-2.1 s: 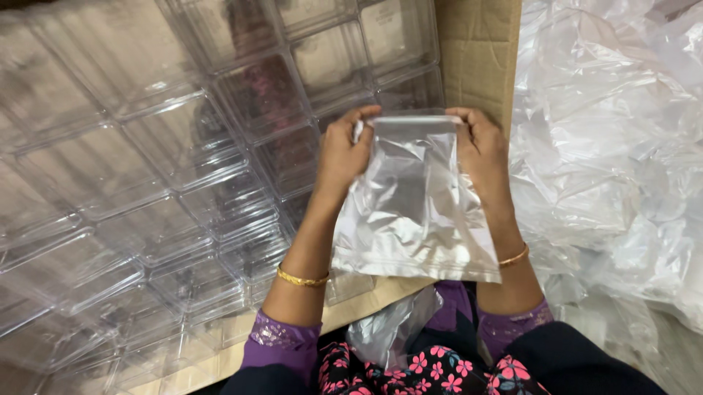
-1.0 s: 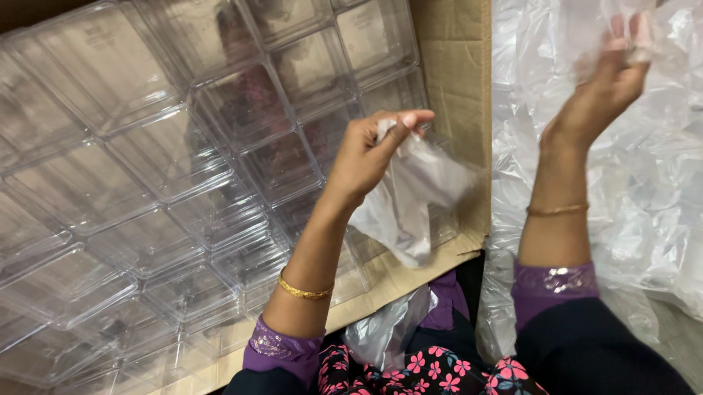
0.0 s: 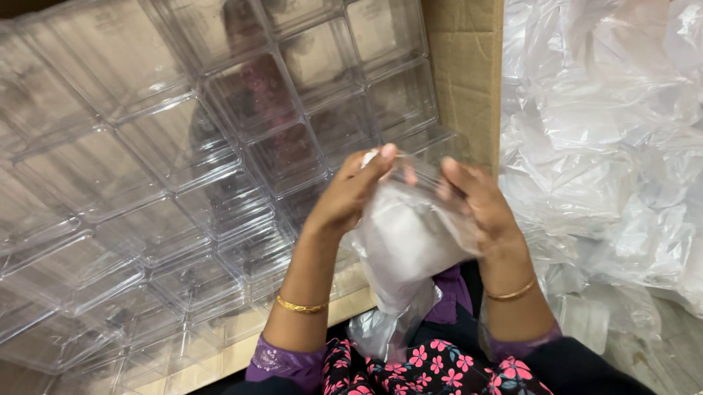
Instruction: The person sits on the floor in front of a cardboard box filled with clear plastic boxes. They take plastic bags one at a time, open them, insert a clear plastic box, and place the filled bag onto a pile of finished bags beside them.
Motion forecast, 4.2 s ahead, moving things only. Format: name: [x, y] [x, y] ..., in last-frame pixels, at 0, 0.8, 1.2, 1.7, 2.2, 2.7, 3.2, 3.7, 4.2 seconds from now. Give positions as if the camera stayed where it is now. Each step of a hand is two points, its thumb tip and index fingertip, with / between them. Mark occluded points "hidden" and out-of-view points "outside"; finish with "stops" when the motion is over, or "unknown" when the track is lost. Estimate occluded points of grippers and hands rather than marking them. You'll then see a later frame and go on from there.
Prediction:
bunch of clear plastic bags: [395, 269] [379, 260] [416, 222] [416, 263] [404, 252] [406, 248] [412, 227] [417, 244] [392, 303]
clear plastic bag: [417, 219] [428, 211] [504, 197] [482, 245] [571, 89] [577, 48] [592, 45] hidden hidden
clear plastic box: [428, 154] [428, 154] [508, 179] [496, 277] [568, 78] [572, 42] [587, 41] hidden hidden
clear plastic bag: hidden hidden hidden hidden hidden hidden hidden [430, 235] [425, 282]
left hand: [391, 154]/[397, 182] [401, 161]/[399, 139] [459, 116]/[466, 109] [475, 129]/[460, 144] [424, 171]/[418, 172] [424, 173]/[418, 175] [409, 161]/[419, 162] [411, 176]/[419, 173] [406, 199]/[410, 202]
right hand: [461, 161]/[451, 182] [490, 159]/[479, 136] [535, 130]/[538, 118] [530, 198]/[486, 195] [497, 131]/[551, 88] [515, 68]/[584, 31] [548, 56]/[618, 31] [434, 188]/[431, 178] [442, 201]/[436, 190]

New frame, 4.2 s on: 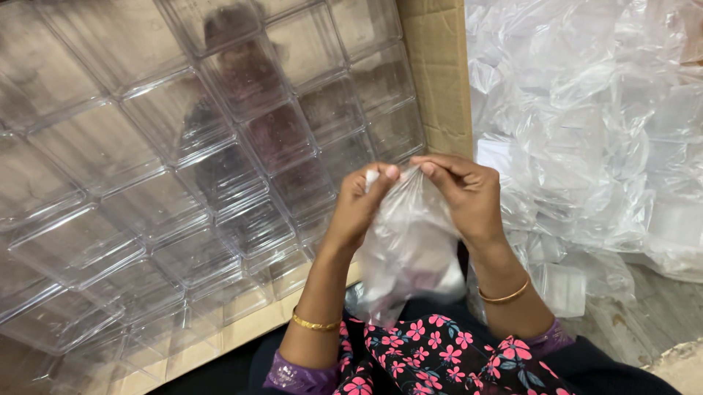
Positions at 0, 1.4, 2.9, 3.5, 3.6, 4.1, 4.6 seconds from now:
bunch of clear plastic bags: [384, 269] [394, 282] [422, 229] [393, 262] [385, 269] [281, 263] [133, 197]
clear plastic bag: [412, 230] [438, 230] [577, 84] [567, 108] [567, 108] hidden hidden
clear plastic box: hidden [421, 209] [571, 78] [565, 113] [565, 113] hidden hidden
clear plastic bag: hidden hidden hidden [398, 229] [387, 236] [309, 234] [201, 75]
left hand: [392, 170]/[396, 174] [387, 198]/[379, 198] [408, 144]/[421, 145] [378, 177]/[386, 163] [363, 184]/[372, 174] [193, 175]/[217, 195] [73, 35]/outside
right hand: [424, 168]/[419, 159] [450, 172]/[438, 160] [549, 111]/[569, 93] [397, 184]/[390, 174] [384, 192]/[381, 183] [327, 150]/[321, 160] outside

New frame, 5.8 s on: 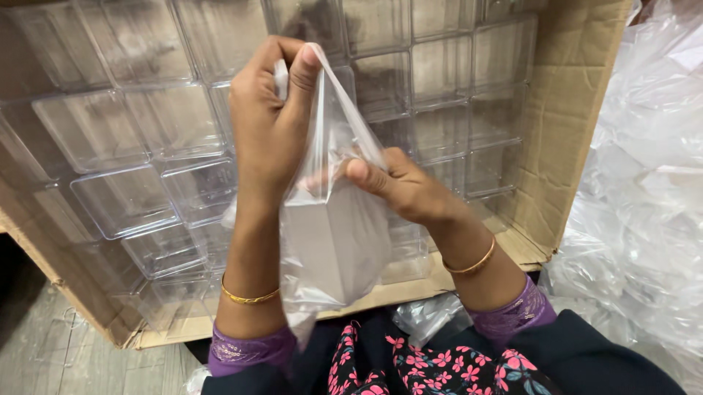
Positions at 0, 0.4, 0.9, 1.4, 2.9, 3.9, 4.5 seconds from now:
bunch of clear plastic bags: [291, 280] [341, 320] [332, 325] [328, 327] [325, 326] [330, 328] [342, 332]
clear plastic bag: [335, 192] [390, 156] [372, 188] [371, 206] [382, 206] [390, 212] [395, 209]
clear plastic box: [330, 236] [379, 211] [363, 216] [365, 228] [377, 232] [385, 238] [388, 238]
left hand: [314, 53]/[314, 67] [350, 194]/[364, 140] [348, 198]/[344, 149] [343, 203]/[339, 153] [354, 226]/[357, 180] [363, 233]/[362, 186] [364, 221]/[362, 173]
right hand: [357, 168]/[326, 181] [422, 134]/[405, 131] [396, 259]/[387, 156] [391, 297]/[408, 159] [388, 266]/[399, 180] [398, 268]/[415, 184] [398, 264]/[420, 187]

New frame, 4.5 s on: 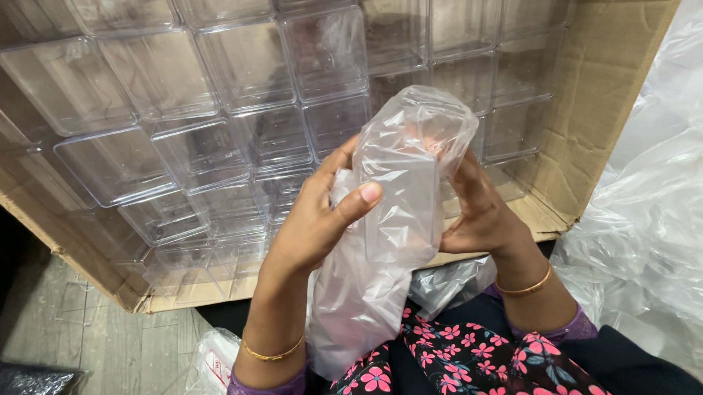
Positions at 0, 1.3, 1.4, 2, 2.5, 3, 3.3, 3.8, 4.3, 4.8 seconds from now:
bunch of clear plastic bags: [351, 305] [359, 305] [361, 305] [364, 305] [368, 310] [365, 312] [363, 312] [358, 311] [361, 315] [363, 301]
clear plastic bag: [409, 176] [408, 180] [410, 180] [417, 178] [416, 186] [414, 188] [408, 191] [407, 196] [403, 195] [401, 181]
clear plastic box: [400, 206] [398, 219] [400, 218] [405, 208] [406, 221] [404, 222] [400, 222] [400, 224] [395, 221] [397, 199]
left hand: [375, 189]/[373, 135] [380, 206]/[376, 151] [383, 204]/[384, 154] [393, 216]/[374, 140] [395, 226]/[377, 143] [393, 230]/[377, 149] [390, 227]/[364, 149] [382, 233]/[370, 172] [375, 221]/[365, 170] [388, 218]/[361, 149]
right hand: [410, 234]/[438, 151] [400, 244]/[437, 163] [401, 241]/[436, 161] [407, 242]/[451, 153] [409, 255]/[451, 154] [405, 248]/[447, 159] [405, 247]/[435, 162] [398, 247]/[435, 161] [398, 256]/[433, 173] [388, 254]/[415, 150]

